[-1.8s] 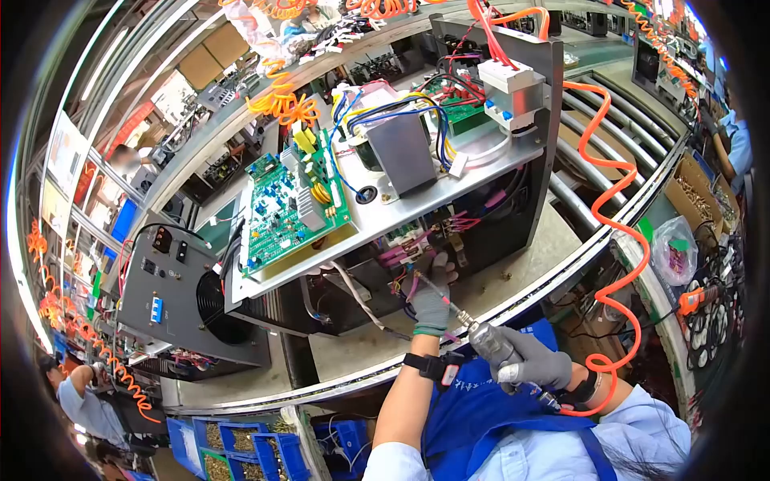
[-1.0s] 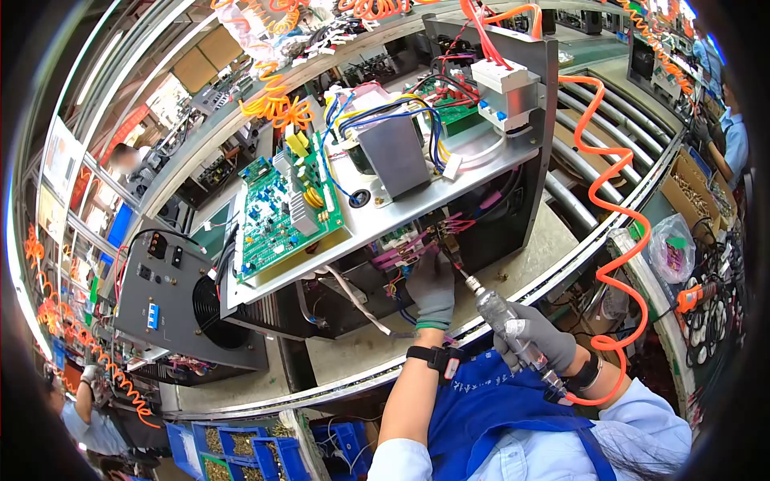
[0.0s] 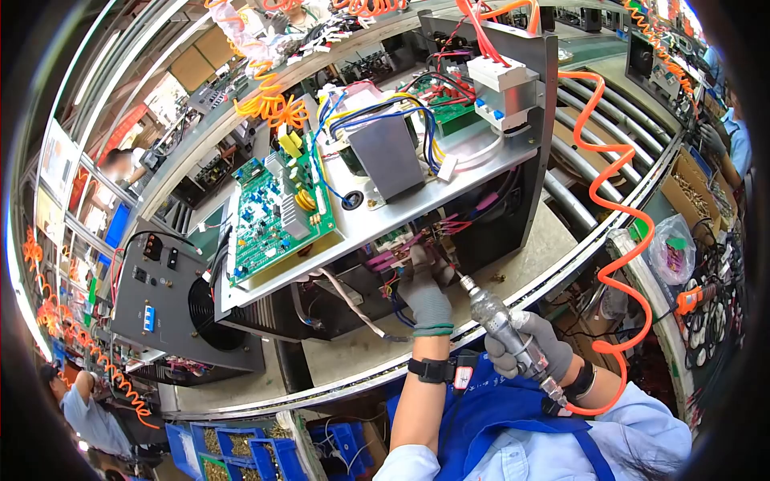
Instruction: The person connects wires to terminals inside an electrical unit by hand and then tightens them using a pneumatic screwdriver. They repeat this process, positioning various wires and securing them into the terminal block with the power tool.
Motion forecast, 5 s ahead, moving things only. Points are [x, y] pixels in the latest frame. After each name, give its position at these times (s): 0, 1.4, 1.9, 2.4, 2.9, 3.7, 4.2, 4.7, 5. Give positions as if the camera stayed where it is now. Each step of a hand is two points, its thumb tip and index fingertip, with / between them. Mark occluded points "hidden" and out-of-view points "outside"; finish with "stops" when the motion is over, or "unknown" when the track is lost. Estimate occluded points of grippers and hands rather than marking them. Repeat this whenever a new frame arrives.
silver pneumatic screwdriver: [503, 327] [489, 331] [488, 332] [531, 343] [556, 248] [546, 259] stops
left hand: [414, 250]/[425, 251] [415, 248]/[425, 247] [418, 248]/[425, 247] [429, 275]/[433, 269] [405, 269]/[397, 275] [416, 270]/[413, 259] [415, 274]/[412, 272] [421, 261]/[410, 266] [405, 271]/[399, 258]
right hand: [516, 315]/[490, 333] [498, 325]/[481, 339] [491, 326]/[475, 336] [533, 359]/[512, 336] [544, 272]/[556, 246] [517, 199]/[515, 186] stops

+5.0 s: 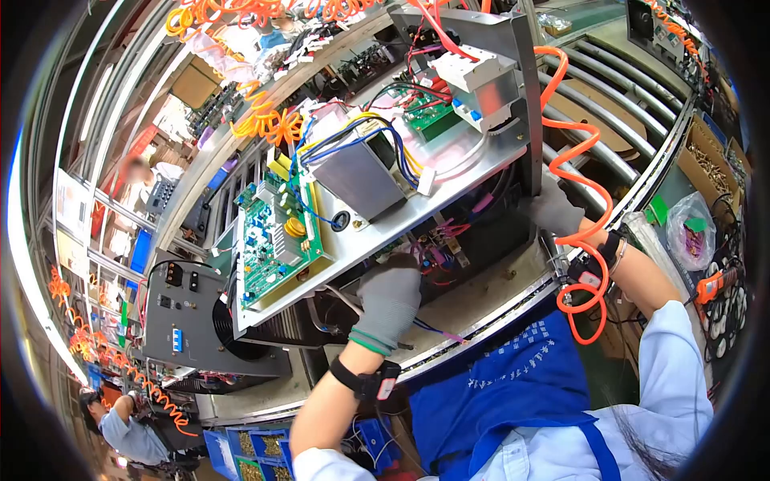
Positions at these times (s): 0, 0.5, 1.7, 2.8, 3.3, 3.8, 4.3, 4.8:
left hand: [406, 279]/[399, 266] [417, 279]/[408, 270] [445, 279]/[445, 274] [453, 297]/[459, 298] [430, 345]/[444, 338] [447, 338]/[448, 327] [458, 306]/[453, 291] [462, 309]/[450, 297]
right hand: [519, 199]/[513, 181] [535, 218]/[522, 186] [485, 298]/[486, 288] [462, 309]/[457, 293] [446, 281]/[444, 269] [473, 316]/[468, 308] [477, 310]/[471, 277] [516, 348]/[513, 320]

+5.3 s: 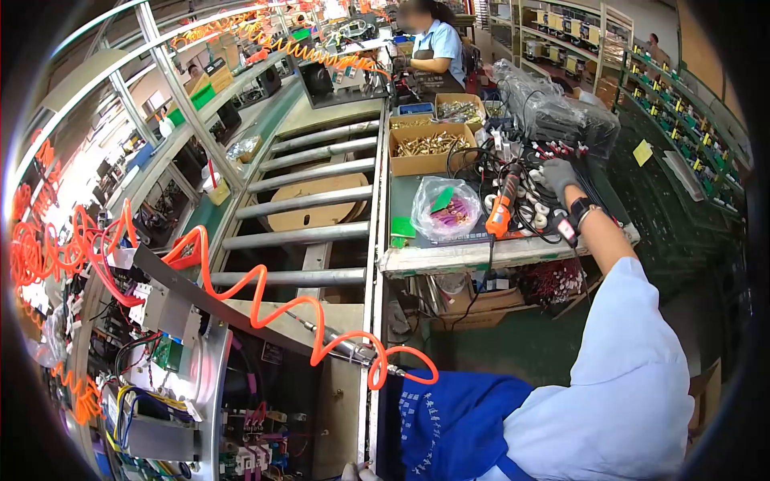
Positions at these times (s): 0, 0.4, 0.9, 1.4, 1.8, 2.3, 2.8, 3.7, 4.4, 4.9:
black sleeved cable with red lead and white connectors: hidden [570, 196] [562, 105] [489, 77] [217, 458] outside outside outside outside outside
left hand: [362, 471]/[350, 466] [367, 468]/[359, 463] [367, 477]/[359, 471] [377, 468]/[351, 460] outside/[337, 475] outside outside outside unknown
right hand: [542, 172]/[540, 168] [554, 168]/[559, 172] [560, 45]/[556, 52] outside/[511, 10] unknown

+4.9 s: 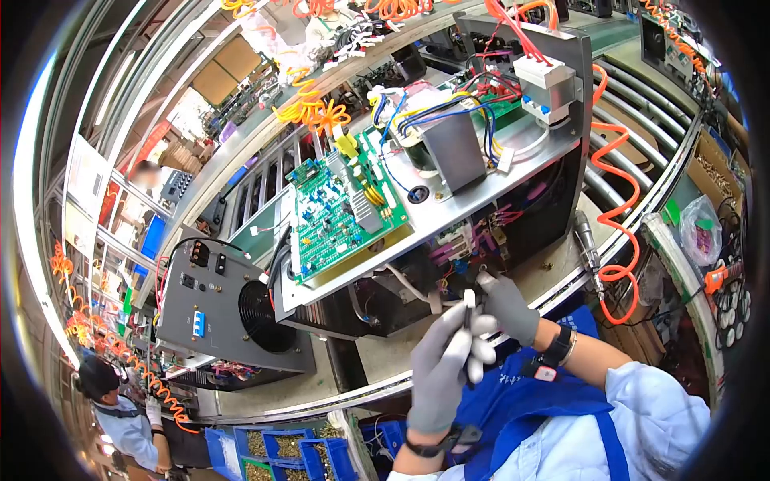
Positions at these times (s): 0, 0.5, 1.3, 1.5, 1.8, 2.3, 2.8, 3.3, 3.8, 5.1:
black sleeved cable with red lead and white connectors: [467, 320] [481, 297] [499, 305] [503, 311] [499, 310] [452, 274] [482, 315] [485, 301] [436, 281] hidden
left hand: [452, 340]/[458, 306] [445, 271]/[445, 261] [439, 267]/[443, 268] [444, 267]/[448, 269] [450, 254]/[453, 264] [442, 276]/[445, 283] [446, 283]/[454, 279] [452, 270]/[451, 263] [419, 323]/[412, 305] [439, 225]/[445, 219]
right hand: [477, 275]/[466, 281] [502, 308]/[491, 309] [511, 290]/[512, 271] [456, 281]/[455, 263] [434, 271]/[444, 256] [437, 279]/[428, 251] [449, 295]/[437, 260] [442, 279]/[436, 256] [431, 274]/[432, 259] [431, 187]/[425, 180]

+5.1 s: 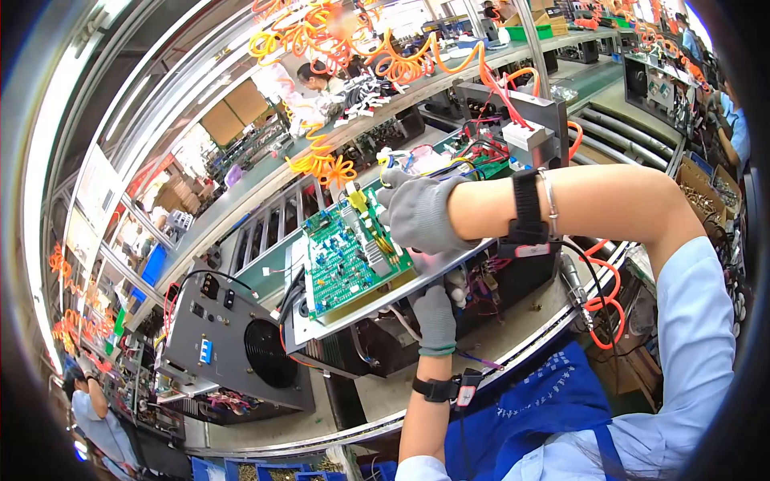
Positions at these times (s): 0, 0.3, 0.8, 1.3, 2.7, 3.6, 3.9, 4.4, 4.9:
left hand: [439, 269]/[444, 265] [433, 268]/[440, 269] [431, 270]/[424, 268] [438, 277]/[448, 273] [439, 334]/[446, 327] [436, 325]/[440, 321] [439, 328]/[441, 323] [461, 376]/[461, 371] [484, 370]/[481, 361]
right hand: [433, 237]/[428, 231] [421, 227]/[412, 218] [428, 226]/[415, 214] [426, 237]/[413, 227] [388, 120]/[400, 120] [467, 314]/[468, 309] [468, 313]/[468, 305] [527, 325]/[528, 315] [508, 335]/[511, 327]

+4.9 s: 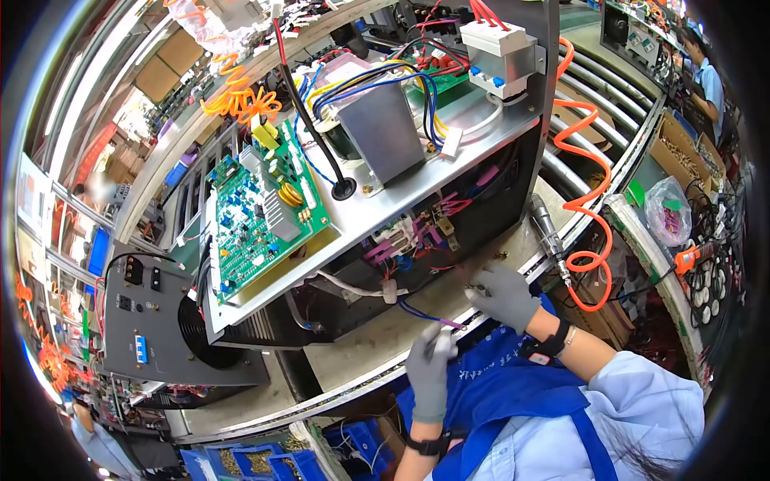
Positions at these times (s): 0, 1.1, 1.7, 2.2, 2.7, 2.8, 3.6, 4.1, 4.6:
blue wire with purple terminal sleeve: [421, 314] [419, 313] [416, 311] [407, 290] [398, 267] [400, 264] hidden hidden hidden
left hand: [444, 338]/[439, 325] [455, 272]/[474, 265] [462, 318]/[458, 298] [351, 328]/[354, 322] [393, 275]/[385, 260] [395, 271]/[387, 256] [399, 256]/[397, 246] [403, 255]/[399, 243] [411, 273]/[400, 267]
right hand: [470, 292]/[474, 282] [469, 287]/[462, 274] [468, 239]/[455, 246] [467, 235]/[456, 227] [437, 254]/[427, 240] [436, 254]/[427, 240] [412, 255]/[415, 234] [412, 249]/[411, 231] [408, 241]/[415, 233]

